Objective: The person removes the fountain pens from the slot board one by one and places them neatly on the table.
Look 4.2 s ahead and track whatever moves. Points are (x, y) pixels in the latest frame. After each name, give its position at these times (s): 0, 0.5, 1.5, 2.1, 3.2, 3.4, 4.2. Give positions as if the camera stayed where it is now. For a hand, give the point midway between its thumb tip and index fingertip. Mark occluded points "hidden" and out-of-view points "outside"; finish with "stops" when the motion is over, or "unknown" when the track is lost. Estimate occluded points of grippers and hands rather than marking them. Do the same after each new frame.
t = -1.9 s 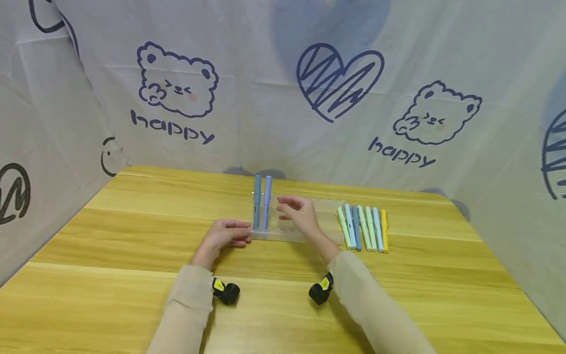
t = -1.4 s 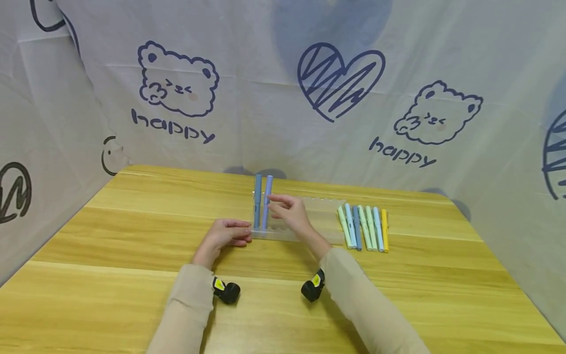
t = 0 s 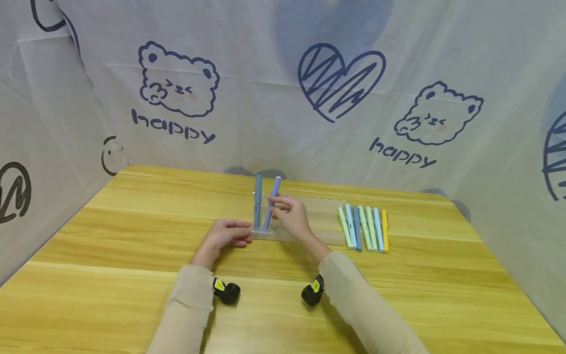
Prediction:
purple fountain pen: (272, 204) (277, 199) (303, 205) (320, 210) (357, 218) (364, 218) (389, 220)
right hand: (269, 202) (274, 197) (299, 199) (315, 202) (350, 209) (357, 208) (378, 210)

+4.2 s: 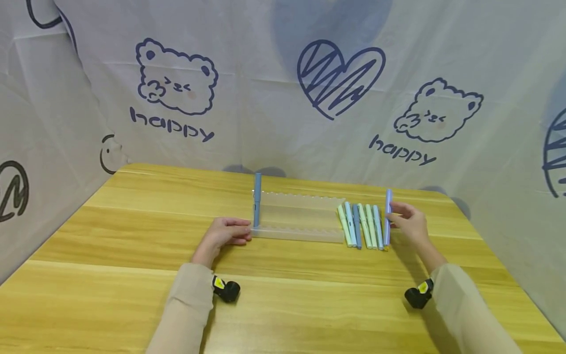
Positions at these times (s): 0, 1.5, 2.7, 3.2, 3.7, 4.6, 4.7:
purple fountain pen: (388, 217) (392, 229) stops
right hand: (378, 208) (386, 220) (363, 204) (341, 201) (322, 199) (286, 199) (283, 200)

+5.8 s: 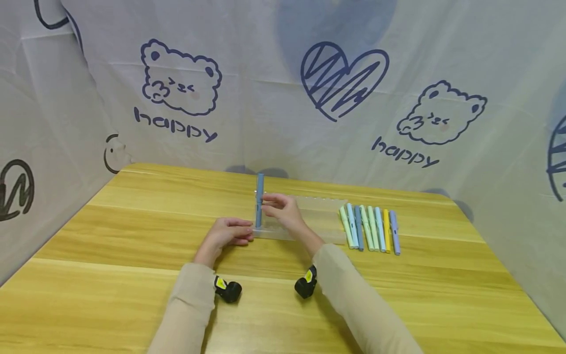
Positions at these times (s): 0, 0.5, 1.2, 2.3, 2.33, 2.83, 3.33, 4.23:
blue fountain pen: (259, 202) (260, 202) (264, 201) (280, 196) (281, 196) (304, 201) (331, 206) (389, 215)
right hand: (261, 201) (258, 201) (261, 200) (277, 193) (278, 193) (300, 194) (326, 199) (382, 206)

